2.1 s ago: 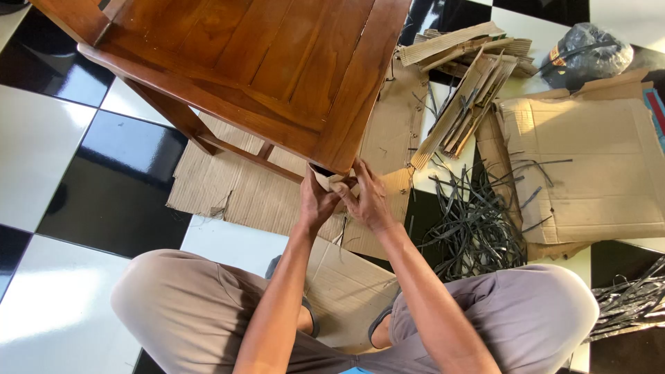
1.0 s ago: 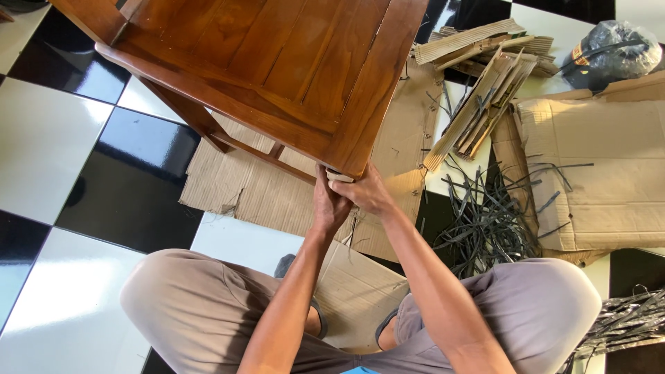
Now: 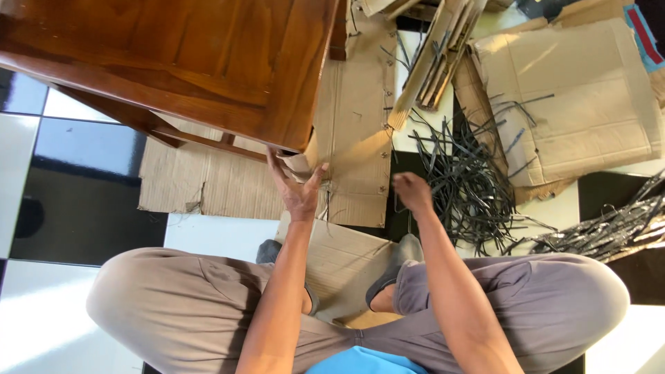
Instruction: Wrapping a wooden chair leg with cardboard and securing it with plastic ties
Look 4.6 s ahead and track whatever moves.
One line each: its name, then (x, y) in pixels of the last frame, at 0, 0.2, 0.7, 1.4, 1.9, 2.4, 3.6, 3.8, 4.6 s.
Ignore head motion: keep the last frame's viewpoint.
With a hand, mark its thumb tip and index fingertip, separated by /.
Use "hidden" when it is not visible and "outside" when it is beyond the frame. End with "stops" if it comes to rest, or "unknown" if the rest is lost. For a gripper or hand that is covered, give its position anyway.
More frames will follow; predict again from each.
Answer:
black plastic tie: hidden (397, 197) (389, 200) (352, 174) (327, 146) hidden (269, 191) (273, 194) (299, 174)
left hand: (331, 166)/(272, 147) (325, 175)/(278, 167) (357, 208)/(354, 204) (334, 182)/(334, 185) (327, 161)/(270, 147) (324, 169)/(297, 135) (276, 175)/(283, 178) (280, 176)/(288, 179) (301, 179)/(301, 179)
right hand: (396, 179)/(396, 176) (410, 193)/(410, 191) (387, 204)/(389, 200) (373, 174)/(372, 176) (317, 139)/(315, 136) (294, 177)/(298, 134) (283, 164)/(303, 146) (291, 168)/(303, 144) (305, 194)/(305, 197)

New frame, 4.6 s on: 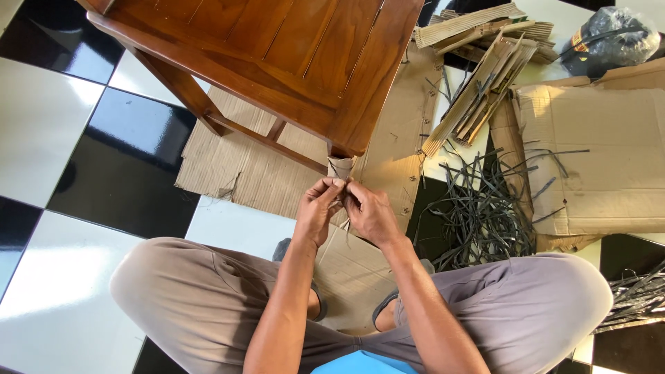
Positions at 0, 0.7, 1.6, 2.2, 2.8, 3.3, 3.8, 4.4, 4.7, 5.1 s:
left hand: (342, 183)/(342, 183) (352, 187)/(350, 187) (349, 189)/(350, 191) (347, 180)/(345, 189) (347, 187)/(327, 167) (345, 177)/(326, 171) (347, 181)/(345, 174) (347, 179)/(348, 177) (331, 173)/(340, 186) (325, 175)/(327, 197)
right hand: (345, 197)/(344, 201) (342, 180)/(342, 174) (357, 187)/(347, 183) (352, 185)/(348, 181) (352, 186)/(348, 182) (350, 180)/(347, 179) (354, 175)/(352, 182) (350, 179)/(342, 179) (372, 157)/(374, 149) (375, 138)/(381, 132)

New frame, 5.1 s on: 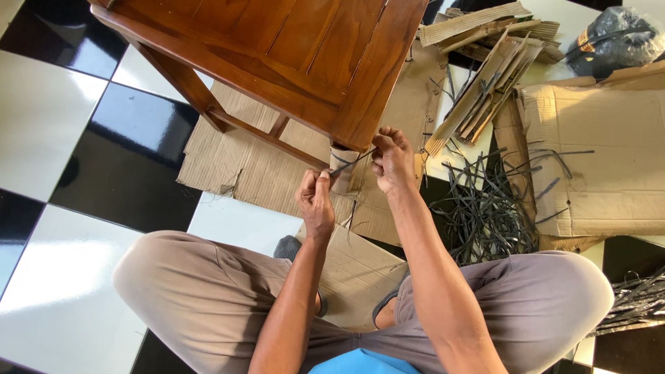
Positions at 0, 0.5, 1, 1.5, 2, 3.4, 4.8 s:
left hand: (325, 171)/(326, 193) (344, 181)/(347, 196) (360, 181)/(363, 183) (353, 189)/(362, 184) (343, 179)/(354, 181) (347, 174)/(349, 174) (327, 166)/(328, 165)
right hand: (376, 135)/(381, 129) (367, 172)/(365, 176) (373, 176)/(369, 176) (357, 174)/(355, 170) (356, 176)/(351, 173) (357, 176)/(349, 169) (362, 186)/(364, 186)

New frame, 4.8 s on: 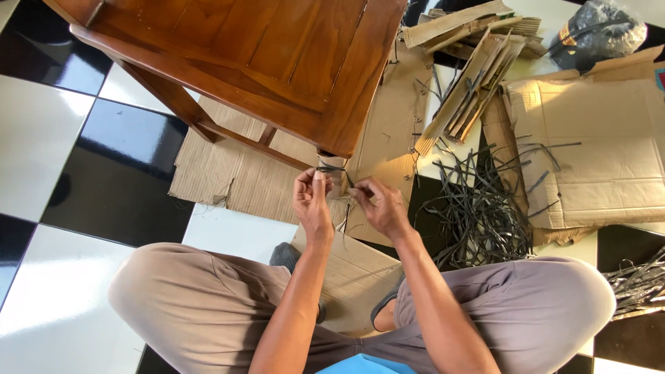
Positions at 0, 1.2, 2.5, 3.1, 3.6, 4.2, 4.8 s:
black plastic tie: hidden hidden hidden (416, 218) (412, 222) (377, 195) (378, 168)
left hand: (317, 173)/(318, 171) (335, 178)/(336, 178) (376, 234)/(371, 231) (379, 237)/(375, 236) (376, 233)/(374, 231) (368, 205)/(371, 220) (333, 212)/(332, 205)
right hand: (352, 191)/(355, 191) (347, 175)/(343, 176) (407, 219)/(411, 216) (404, 243)/(411, 229) (402, 244)/(407, 230) (374, 232)/(368, 232) (391, 165)/(385, 159)

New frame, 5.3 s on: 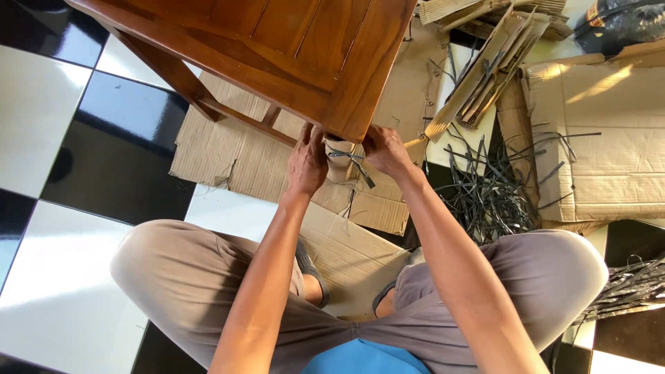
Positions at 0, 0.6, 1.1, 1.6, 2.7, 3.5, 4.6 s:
black plastic tie: (379, 160) (371, 170) (345, 170) (342, 185) (337, 169) (333, 175) (335, 169)
left hand: (319, 146)/(328, 123) (321, 160)/(322, 162) (323, 160)/(323, 160) (333, 166)/(331, 171) (340, 176)/(339, 180) (323, 162)/(329, 172) (342, 177)/(334, 183)
right hand: (361, 138)/(362, 140) (368, 151)/(366, 150) (360, 161)/(360, 158) (345, 167)/(349, 169) (345, 172)/(345, 165) (341, 174)/(338, 171) (347, 175)/(343, 170)

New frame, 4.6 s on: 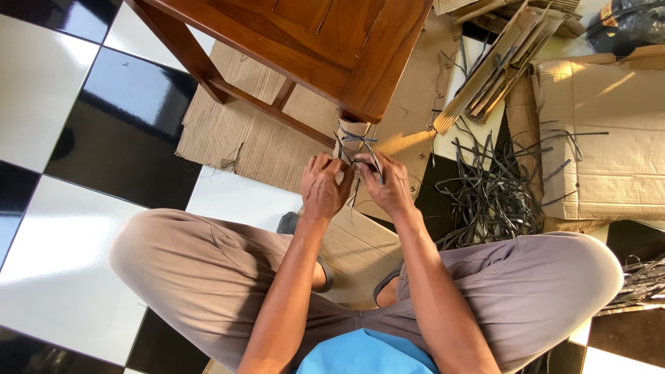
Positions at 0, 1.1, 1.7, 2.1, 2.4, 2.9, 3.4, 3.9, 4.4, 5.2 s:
left hand: (354, 167)/(345, 173) (343, 170)/(336, 181) (354, 166)/(353, 175) (349, 162)/(345, 161) (347, 159)/(348, 157) (348, 160)/(348, 158) (352, 165)/(351, 166) (349, 162)/(347, 158) (347, 158)/(346, 157) (335, 155)/(335, 156)
right hand: (360, 165)/(356, 160) (364, 162)/(365, 160) (354, 164)/(352, 161) (355, 162)/(354, 162) (355, 161)/(358, 155) (354, 162)/(351, 158) (355, 164)/(347, 161) (356, 164)/(349, 162) (357, 159)/(360, 152) (364, 155)/(372, 148)

